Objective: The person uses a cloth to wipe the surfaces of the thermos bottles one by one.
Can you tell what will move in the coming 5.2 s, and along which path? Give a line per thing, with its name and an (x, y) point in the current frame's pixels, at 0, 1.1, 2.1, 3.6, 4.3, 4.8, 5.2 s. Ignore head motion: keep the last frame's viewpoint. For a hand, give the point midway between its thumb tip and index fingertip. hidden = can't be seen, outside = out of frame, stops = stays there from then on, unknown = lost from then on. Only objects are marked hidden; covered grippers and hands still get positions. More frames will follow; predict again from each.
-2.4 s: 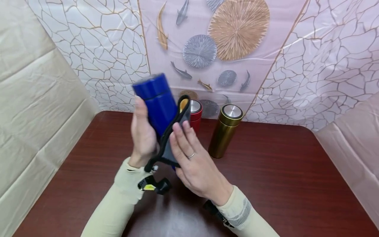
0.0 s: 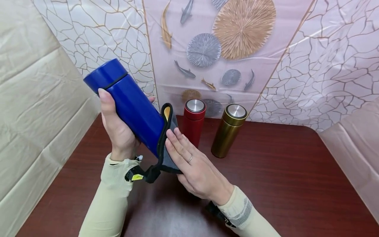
blue thermos bottle: (131, 109) (169, 122) (162, 120) (193, 150) (134, 110) (139, 111) (189, 142)
gray and yellow cloth: (169, 145) (179, 138) (175, 141) (200, 125) (163, 148) (165, 147) (195, 128)
left hand: (122, 84) (157, 97) (148, 94) (189, 109) (119, 88) (127, 89) (185, 108)
right hand: (177, 154) (183, 147) (181, 151) (201, 133) (169, 161) (172, 157) (198, 138)

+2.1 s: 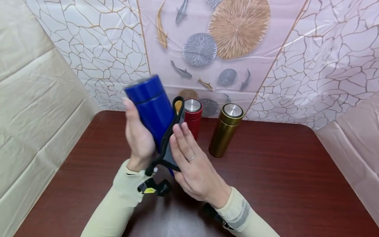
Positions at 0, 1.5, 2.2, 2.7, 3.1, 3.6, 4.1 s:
blue thermos bottle: (158, 120) (190, 149) (129, 110) (135, 112) (185, 142) (189, 145) (139, 112)
gray and yellow cloth: (171, 141) (196, 124) (159, 148) (161, 147) (190, 128) (195, 127) (162, 146)
left hand: (143, 94) (185, 109) (114, 88) (122, 89) (181, 108) (187, 111) (124, 90)
right hand: (177, 151) (197, 133) (165, 161) (168, 157) (194, 138) (197, 136) (168, 159)

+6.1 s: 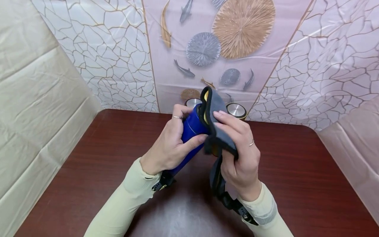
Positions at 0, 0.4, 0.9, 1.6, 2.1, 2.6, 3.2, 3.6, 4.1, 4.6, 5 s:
blue thermos bottle: (186, 140) (185, 141) (193, 147) (189, 137) (190, 139) (189, 141) (188, 136) stops
gray and yellow cloth: (218, 133) (214, 137) (215, 143) (214, 152) (212, 149) (207, 142) (214, 156) (211, 155) (207, 140) (215, 153) (213, 153)
left hand: (204, 122) (206, 125) (217, 143) (208, 131) (210, 133) (209, 135) (208, 129) (206, 129) (207, 133) (208, 128) (208, 127)
right hand: (225, 130) (218, 144) (211, 149) (214, 136) (212, 141) (206, 136) (214, 135) (211, 138) (205, 132) (214, 131) (212, 135)

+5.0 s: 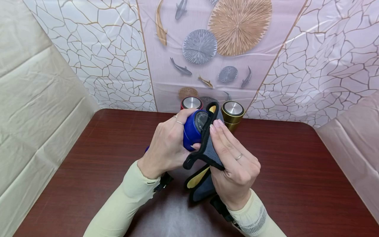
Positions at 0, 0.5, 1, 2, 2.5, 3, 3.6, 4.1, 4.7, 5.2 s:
blue thermos bottle: (187, 134) (187, 138) (185, 135) (186, 137) (186, 137) (187, 135) (186, 131) (152, 119) (156, 116) (191, 116)
gray and yellow cloth: (208, 153) (204, 143) (211, 150) (203, 146) (210, 149) (209, 154) (215, 145) (212, 153) (198, 157) (222, 146)
left hand: (205, 126) (206, 132) (205, 129) (202, 128) (207, 131) (204, 128) (200, 119) (139, 91) (130, 89) (169, 95)
right hand: (207, 135) (202, 133) (209, 130) (203, 134) (207, 132) (209, 135) (220, 126) (221, 124) (201, 126) (225, 118)

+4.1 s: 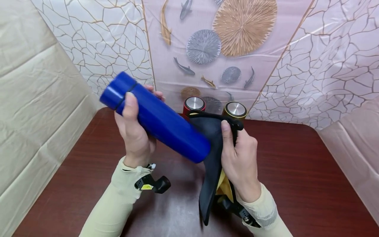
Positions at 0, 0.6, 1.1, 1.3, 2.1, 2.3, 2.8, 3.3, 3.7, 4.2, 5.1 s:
blue thermos bottle: (156, 118) (159, 116) (195, 116) (183, 123) (178, 124) (176, 124) (177, 132) (179, 127) (181, 130) (176, 132) (180, 129)
gray and yellow cloth: (214, 153) (201, 157) (225, 146) (222, 141) (219, 143) (211, 137) (210, 143) (214, 152) (215, 146) (208, 142) (217, 150)
left hand: (143, 90) (134, 88) (173, 94) (204, 128) (196, 121) (195, 119) (205, 125) (207, 124) (203, 125) (202, 126) (208, 125)
right hand: (224, 124) (204, 126) (229, 119) (217, 123) (226, 129) (210, 136) (208, 135) (212, 135) (214, 139) (209, 129) (213, 133)

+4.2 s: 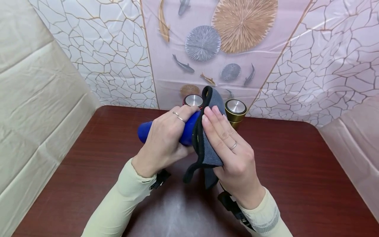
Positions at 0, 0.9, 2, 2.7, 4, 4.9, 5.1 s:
gray and yellow cloth: (207, 141) (217, 149) (214, 147) (214, 146) (218, 148) (217, 143) (216, 146)
left hand: (202, 124) (208, 123) (209, 123) (204, 120) (208, 120) (210, 125) (213, 124)
right hand: (208, 128) (212, 131) (215, 124) (213, 131) (213, 134) (214, 125) (219, 122)

